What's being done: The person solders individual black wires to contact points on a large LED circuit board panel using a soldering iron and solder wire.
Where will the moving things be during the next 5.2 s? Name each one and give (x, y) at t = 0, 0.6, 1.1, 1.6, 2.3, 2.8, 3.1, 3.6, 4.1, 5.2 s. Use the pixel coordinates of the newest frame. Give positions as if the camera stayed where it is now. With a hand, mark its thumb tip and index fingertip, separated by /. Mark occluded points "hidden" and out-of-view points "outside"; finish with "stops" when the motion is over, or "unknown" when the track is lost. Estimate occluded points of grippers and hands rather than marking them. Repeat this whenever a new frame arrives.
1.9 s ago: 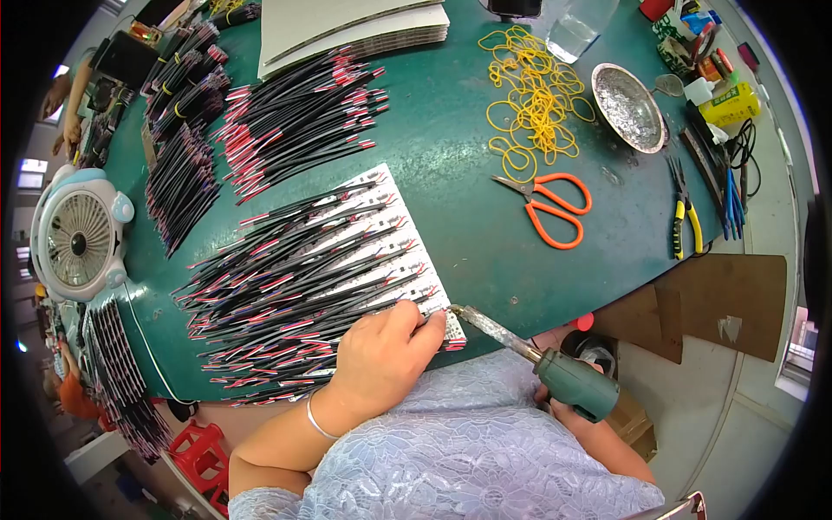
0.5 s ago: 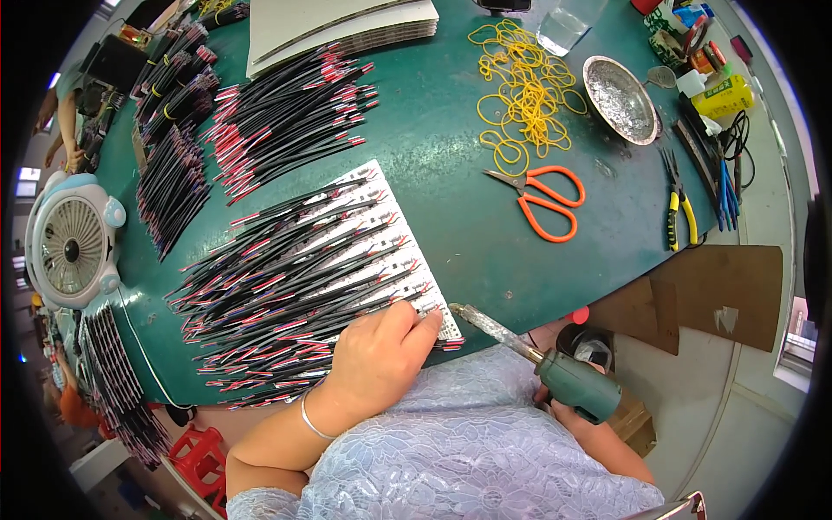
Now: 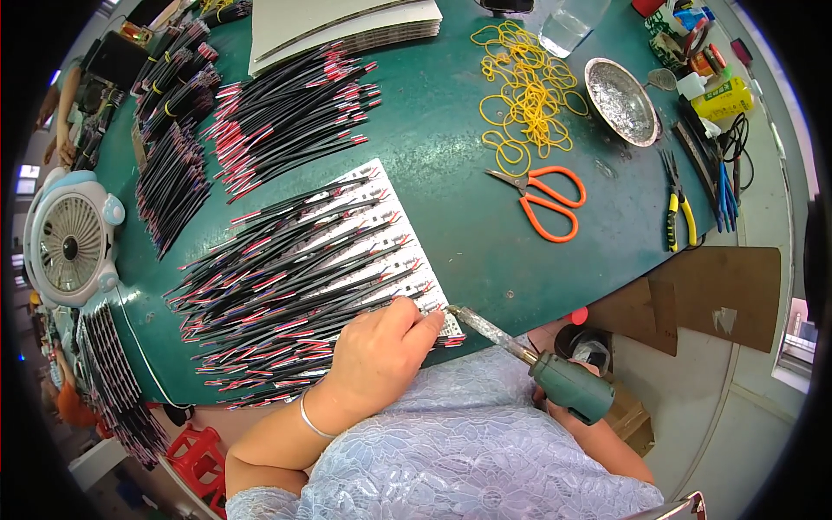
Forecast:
green soldering gun: (551, 372) (557, 375) (552, 376) (581, 366) (573, 379) (557, 376) (553, 377) (563, 380) (554, 382) (559, 387)
small bunch of red-tipped black wires: (443, 342) (442, 344) (443, 342) (442, 336) (441, 352) (449, 359) (448, 359) (445, 357) stops
left hand: (428, 335)/(435, 319) (426, 337)/(437, 322) (424, 335)/(438, 323) (423, 343)/(440, 324) (420, 349)/(432, 337) (430, 352)/(445, 336) (429, 349)/(443, 337) (420, 355)/(442, 338) (420, 357)/(443, 338) unknown
right hand: (535, 393)/(533, 381) (543, 399)/(540, 385) (538, 397)/(535, 385) (564, 394)/(555, 378) (557, 403)/(549, 391) (545, 405)/(544, 392) (544, 402)/(541, 388) (549, 406)/(546, 395) stops

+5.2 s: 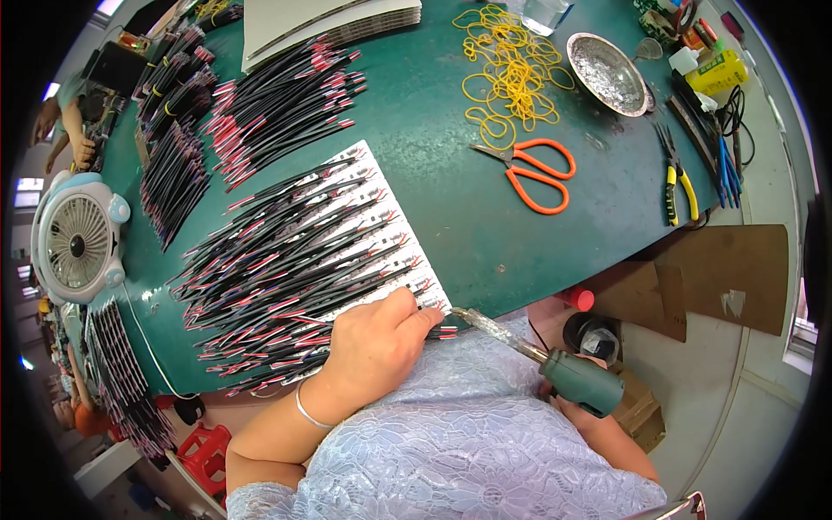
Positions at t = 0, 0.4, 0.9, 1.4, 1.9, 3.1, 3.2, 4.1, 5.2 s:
green soldering gun: (560, 369) (587, 338) (613, 311) (596, 301) (610, 289) (614, 251) (592, 231) (699, 248) (753, 218)
LED panel covered with soldered wires: (320, 261) (320, 261) (320, 261) (324, 258) (322, 263) (161, 397) (72, 424) (114, 367) (112, 370)
small bunch of red-tipped black wires: (432, 337) (429, 337) (312, 78) hidden hidden hidden hidden hidden hidden
right hand: (548, 391)/(545, 380) (568, 378)/(562, 341) (597, 356)/(584, 308) (578, 343)/(572, 291) (593, 336)/(581, 285) (598, 298)/(583, 256) (586, 281)/(568, 242) (671, 286)/(662, 237) (740, 231)/(730, 196)

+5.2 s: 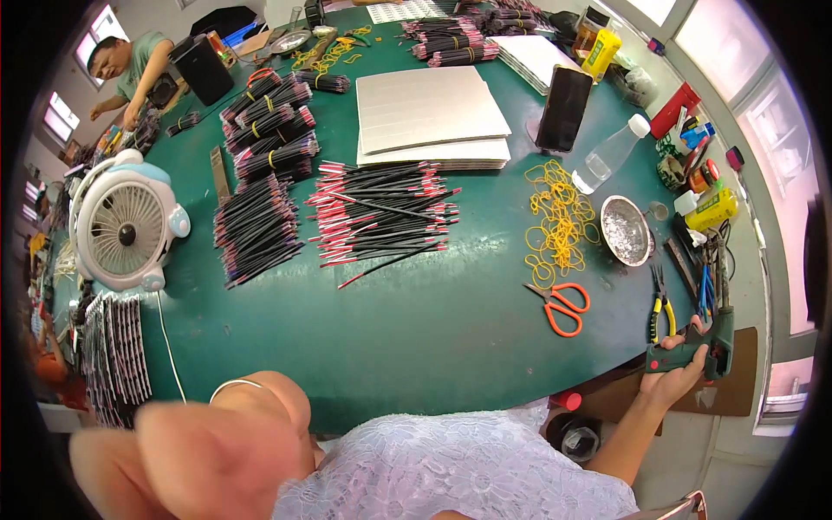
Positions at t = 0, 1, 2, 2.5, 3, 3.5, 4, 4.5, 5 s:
green soldering gun: (716, 334) (699, 336) (667, 352) (664, 335) (610, 375) (599, 370) (608, 351) (589, 324) (581, 318)
white LED circuit board panel: (429, 107) (437, 103) (444, 282) (441, 357) (447, 361) (447, 356) (447, 341) stops
left hand: outside/(182, 517) (376, 79)/(383, 71) (369, 212)/(370, 219) (374, 307)/(371, 296) (430, 410)/(436, 352) (415, 433)/(442, 388) (431, 428)/(447, 379) (437, 365)/(427, 297) (425, 404)/(429, 338)
right hand: (703, 345)/(700, 321) (683, 350)/(686, 331) (651, 378)/(647, 348) (655, 358)/(644, 336) (598, 399)/(585, 380) (589, 396)/(577, 379) (600, 378)/(584, 360) (584, 348)/(566, 327) (579, 343)/(561, 320)

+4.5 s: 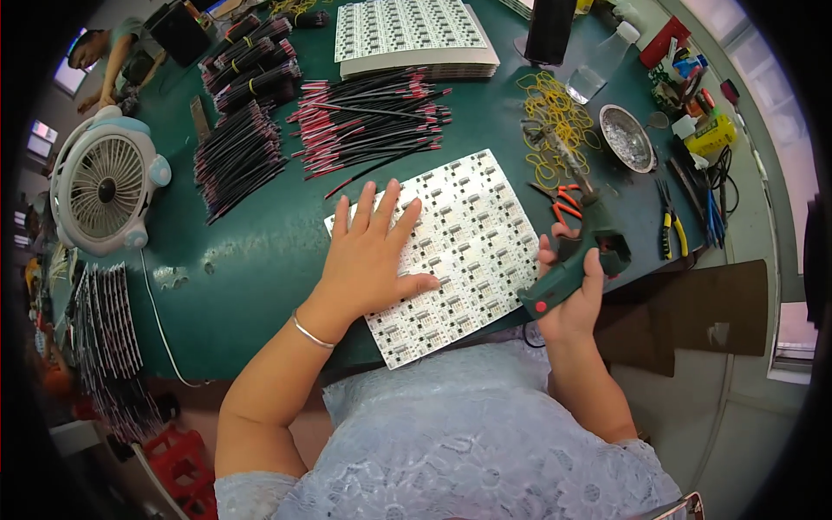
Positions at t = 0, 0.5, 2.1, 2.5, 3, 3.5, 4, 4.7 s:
green soldering gun: (597, 224) (587, 218) (724, 204) (676, 199) (596, 169) (571, 153) (490, 226) (471, 266)
bunch of blue-tipped black wires: hidden hidden (228, 154) (204, 147) (215, 198) (219, 207) (296, 251) (298, 253)
left hand: (432, 279)/(415, 201) (423, 327)/(421, 248) (247, 177)/(246, 156) (209, 153)/(198, 133) (220, 180)/(211, 166) (240, 193)/(220, 165) (324, 247)/(333, 227) (324, 245)/(331, 228)
right hand: (595, 251)/(571, 230) (588, 245)/(565, 223) (719, 244)/(723, 220) (673, 240)/(655, 210) (602, 207)/(572, 187) (580, 191)/(553, 172) (488, 260)/(480, 238) (473, 307)/(469, 286)

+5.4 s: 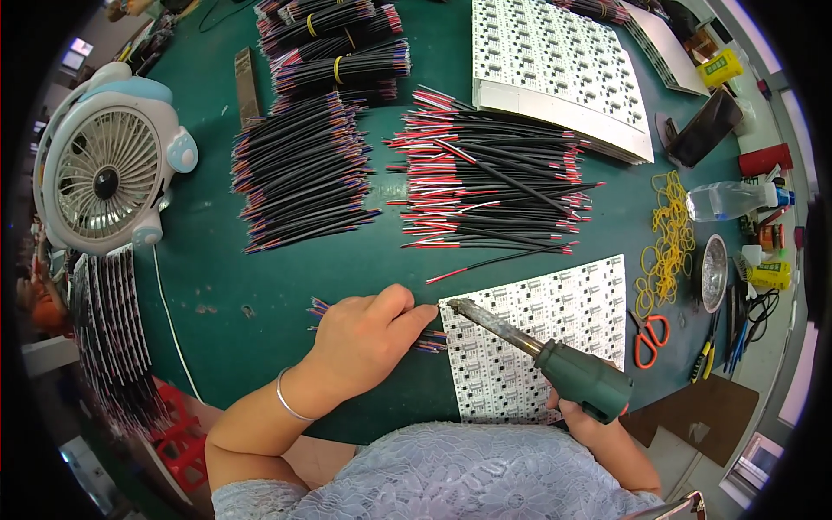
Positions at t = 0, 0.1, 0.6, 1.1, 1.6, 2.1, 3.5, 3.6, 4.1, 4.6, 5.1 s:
green soldering gun: (559, 364) (558, 365) (552, 372) (593, 368) (556, 375) (547, 379) (597, 377) (587, 386) (549, 393) (563, 398) (550, 395)
bunch of blue-tipped black wires: (377, 328) (376, 328) (374, 328) (378, 350) (383, 347) (385, 350) (383, 371) (383, 373) (386, 368) stops
left hand: (411, 326)/(425, 311) (413, 326)/(425, 313) (411, 329)/(427, 313) (410, 350)/(422, 333) (418, 345)/(430, 331) (416, 343)/(430, 330) (408, 370)/(429, 351) (407, 374)/(430, 355) (419, 364)/(431, 350) stops
right hand: (549, 399)/(545, 384) (547, 400)/(544, 385) (543, 410)/(555, 377) (586, 411)/(578, 364) (546, 414)/(546, 394) (546, 411)/(550, 390) (581, 420)/(575, 373) (580, 423)/(573, 381) (541, 429)/(542, 408) (551, 426)/(549, 407) (544, 429)/(546, 409)

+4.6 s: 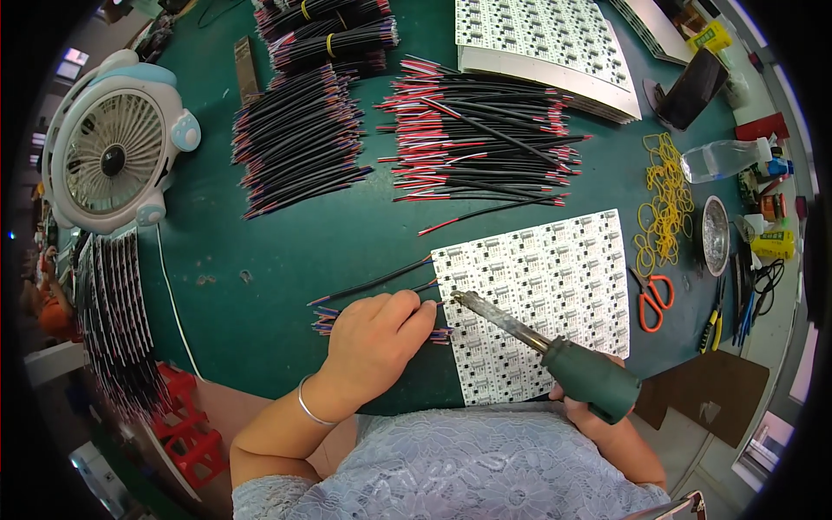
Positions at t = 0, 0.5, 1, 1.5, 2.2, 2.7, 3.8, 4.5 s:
green soldering gun: (567, 361) (554, 362) (591, 362) (564, 374) (552, 373) (563, 373) (582, 377) (551, 383)
bunch of blue-tipped black wires: (381, 329) (382, 327) (383, 329) (384, 343) (384, 348) (384, 347) (385, 349) hidden
left hand: (419, 324)/(426, 309) (418, 327)/(429, 313) (413, 334)/(431, 316) (413, 344)/(430, 329) stops
right hand: (555, 392)/(552, 372) (549, 398)/(550, 377) (570, 399)/(571, 365) (554, 406)/(555, 384) (553, 398)/(553, 377) (554, 407)/(554, 385) (558, 412)/(559, 382) (534, 417)/(539, 391)

